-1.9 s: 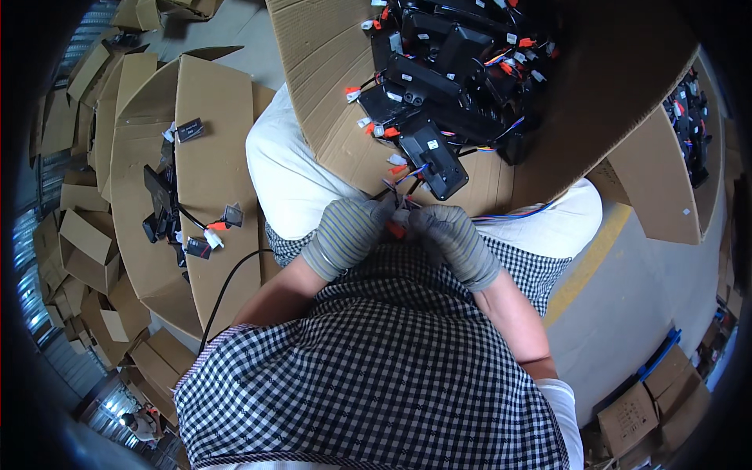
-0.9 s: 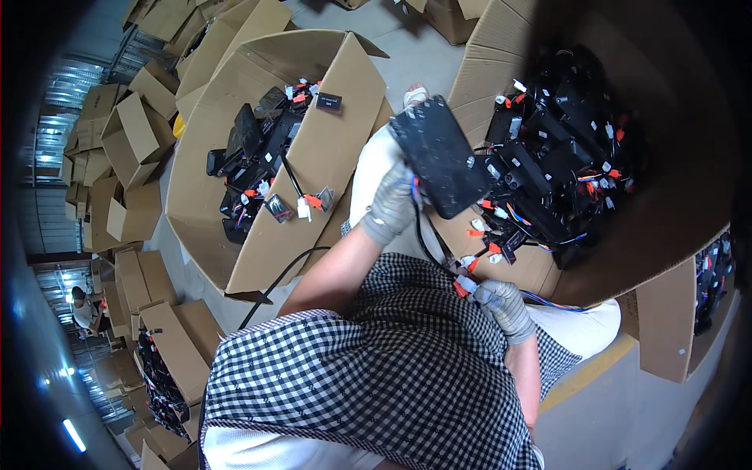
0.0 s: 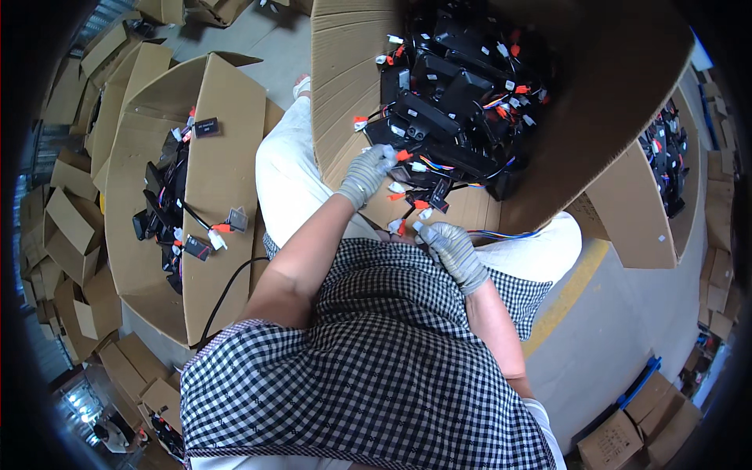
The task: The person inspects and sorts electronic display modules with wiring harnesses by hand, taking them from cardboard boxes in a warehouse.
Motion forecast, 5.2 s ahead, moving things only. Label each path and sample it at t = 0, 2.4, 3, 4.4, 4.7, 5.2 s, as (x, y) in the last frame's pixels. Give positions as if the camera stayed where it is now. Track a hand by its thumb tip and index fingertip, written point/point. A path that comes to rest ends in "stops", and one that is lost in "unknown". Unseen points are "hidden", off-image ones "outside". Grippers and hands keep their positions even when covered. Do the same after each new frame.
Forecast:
test cable with white plug and multicolored wires: (418, 227) (423, 232) (426, 236) (456, 239) (445, 271) (438, 276)
black display module with harness: (417, 176) (170, 181) hidden hidden hidden hidden
black display module with harness: hidden (418, 163) (418, 163) (442, 202) stops
left hand: (396, 164)/(390, 151) (268, 174)/(264, 151) (394, 193)/(388, 188) (426, 246)/(432, 242) (420, 263)/(424, 258) (419, 259)/(419, 258)
right hand: (421, 230)/(416, 235) (435, 234)/(423, 246) (435, 238)/(425, 250) (463, 256)/(455, 254) (458, 273)/(451, 269) (456, 283)/(448, 277)

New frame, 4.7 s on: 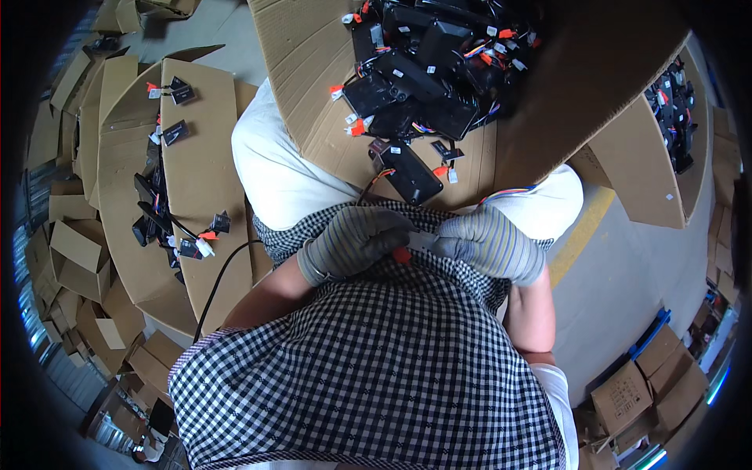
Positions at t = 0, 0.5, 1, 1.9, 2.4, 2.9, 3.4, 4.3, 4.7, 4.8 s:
test cable with white plug and multicolored wires: (428, 241) (425, 244) (419, 235) (409, 241) (409, 204) (414, 208) (419, 212) (406, 232) (396, 246) (406, 245)
black display module with harness: (410, 173) (411, 173) (413, 173) (297, 125) (134, 191) hidden hidden hidden hidden hidden
black display module with harness: hidden hidden hidden hidden hidden (438, 116) (393, 164) (411, 165) (402, 165) (384, 176)
left hand: (401, 234)/(406, 228) (400, 230)/(403, 227) (401, 228)/(403, 225) (255, 149)/(273, 120) (328, 130)/(325, 113) (385, 179)/(392, 177) (365, 220)/(371, 209) (361, 171)/(361, 153) (382, 166)/(385, 150) (359, 171)/(355, 152)
right hand: (441, 243)/(435, 238) (444, 250)/(434, 243) (427, 245)/(423, 243) (415, 241)/(416, 247) (414, 210)/(419, 221) (419, 218)/(420, 221) (424, 220)/(420, 230) (413, 243)/(403, 251) (396, 253)/(400, 258) (413, 255)/(414, 261)

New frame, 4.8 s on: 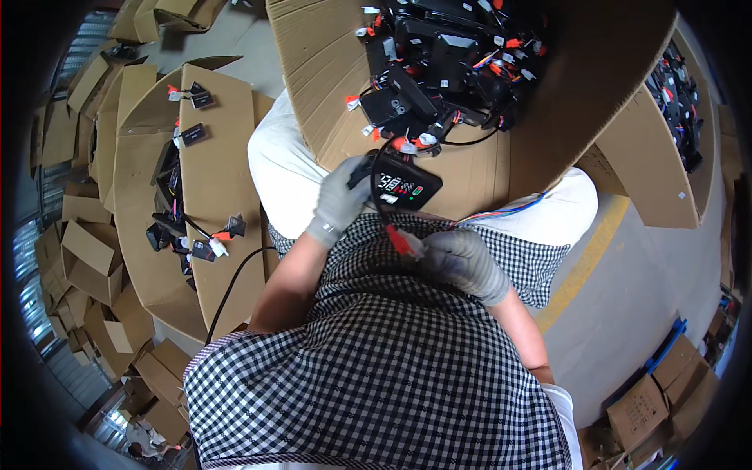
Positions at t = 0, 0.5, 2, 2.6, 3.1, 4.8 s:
test cable with white plug and multicolored wires: (421, 249) (446, 189) (437, 229) (421, 265) (420, 293) (445, 226)
black display module with harness: (399, 182) (83, 266) hidden hidden hidden hidden
left hand: (374, 179)/(371, 161) (98, 274)/(96, 255) (409, 236)/(424, 220) (392, 244)/(410, 237) (427, 162)/(426, 162) (423, 217)/(431, 197)
right hand: (428, 258)/(429, 266) (457, 192)/(447, 203) (453, 235)/(433, 243) (426, 269)/(419, 276) (428, 306)/(421, 307) (454, 231)/(438, 240)

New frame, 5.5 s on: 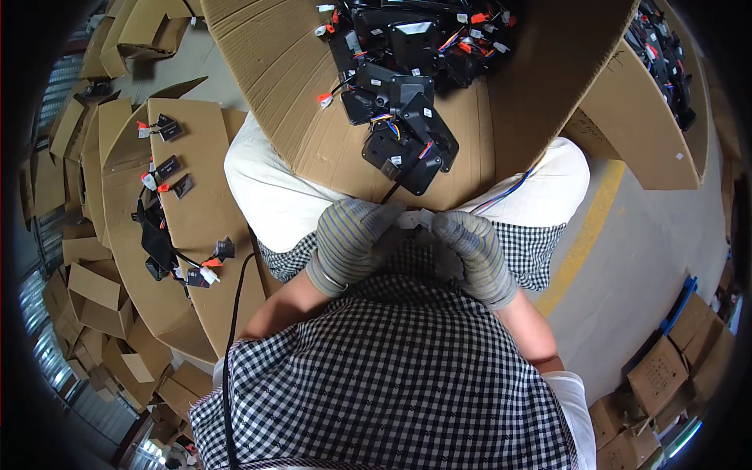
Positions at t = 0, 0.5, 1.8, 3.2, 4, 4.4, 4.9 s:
test cable with white plug and multicolored wires: (425, 219) (423, 240) (412, 236) (456, 175) (428, 238) (392, 261) (372, 288)
black display module with harness: (399, 159) (413, 154) (146, 240) hidden hidden hidden hidden
black display module with harness: hidden hidden hidden (266, 175) (384, 170) (392, 166) (390, 162)
left hand: (401, 228)/(404, 207) (396, 242)/(403, 223) (140, 234)/(139, 225) (298, 100)/(302, 52) (395, 232)/(403, 220) (371, 176)/(369, 173) (369, 140)/(375, 135)
right hand: (440, 219)/(420, 235) (443, 237)/(423, 253) (424, 232)/(425, 248) (468, 187)/(444, 198) (431, 240)/(429, 233) (410, 266)/(396, 265) (400, 299)/(397, 294)

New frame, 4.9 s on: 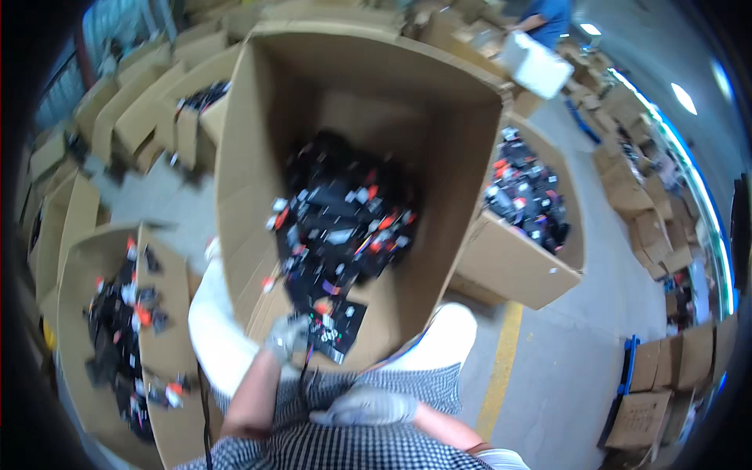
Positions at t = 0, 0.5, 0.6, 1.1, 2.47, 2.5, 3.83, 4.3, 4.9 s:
test cable with white plug and multicolored wires: (322, 417) (341, 377) (340, 373) (334, 366) (347, 369) (346, 369) (331, 419) (332, 393) (346, 399)
black display module with harness: (325, 335) (136, 308) (80, 334) hidden hidden hidden hidden hidden hidden
black display module with harness: hidden (295, 292) (295, 292) (306, 287) (357, 314) (357, 314) (360, 322) (136, 326) hidden
left hand: (307, 317)/(310, 314) (136, 344)/(133, 330) (94, 354)/(94, 343) (291, 287)/(291, 277) (336, 382)/(334, 362) (337, 380)/(334, 361) (353, 315)/(343, 303) (153, 361)/(150, 351) (374, 354)/(373, 348)
right hand: (344, 421)/(340, 423) (351, 377)/(353, 390) (348, 373)/(347, 384) (342, 373)/(329, 368) (360, 368)/(348, 378) (357, 368)/(346, 378) (343, 426)/(334, 427) (340, 390)/(343, 403) (352, 405)/(361, 410)

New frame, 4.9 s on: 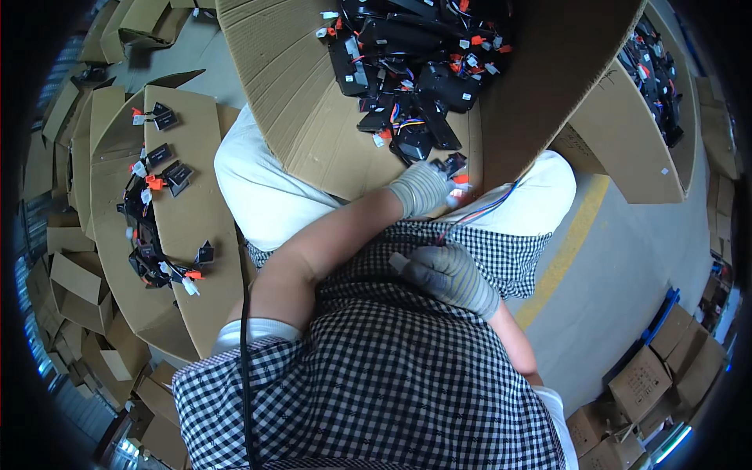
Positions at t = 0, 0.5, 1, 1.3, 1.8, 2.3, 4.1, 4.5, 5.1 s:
test cable with white plug and multicolored wires: (398, 261) (411, 213) (395, 234) (374, 261) (388, 249) (395, 234) (414, 268) (412, 211) (398, 196)
black display module with harness: (412, 145) (382, 153) (381, 150) (392, 148) (232, 143) (128, 220) hidden hidden hidden
black display module with harness: hidden hidden hidden hidden (408, 141) (408, 141) (411, 163) (149, 183) (130, 235)
left hand: (442, 196)/(443, 187) (373, 218)/(382, 191) (372, 230)/(380, 211) (390, 155)/(386, 143) (229, 169)/(241, 120) (315, 153)/(297, 128) (380, 160)/(381, 161) (158, 236)/(153, 222) (376, 141)/(374, 134)
right hand: (405, 272)/(415, 279) (423, 217)/(409, 232) (408, 225)/(396, 236) (380, 266)/(383, 267) (402, 258)/(403, 268) (414, 243)/(404, 244) (425, 267)/(414, 270) (423, 214)/(409, 223) (408, 196)/(400, 210)

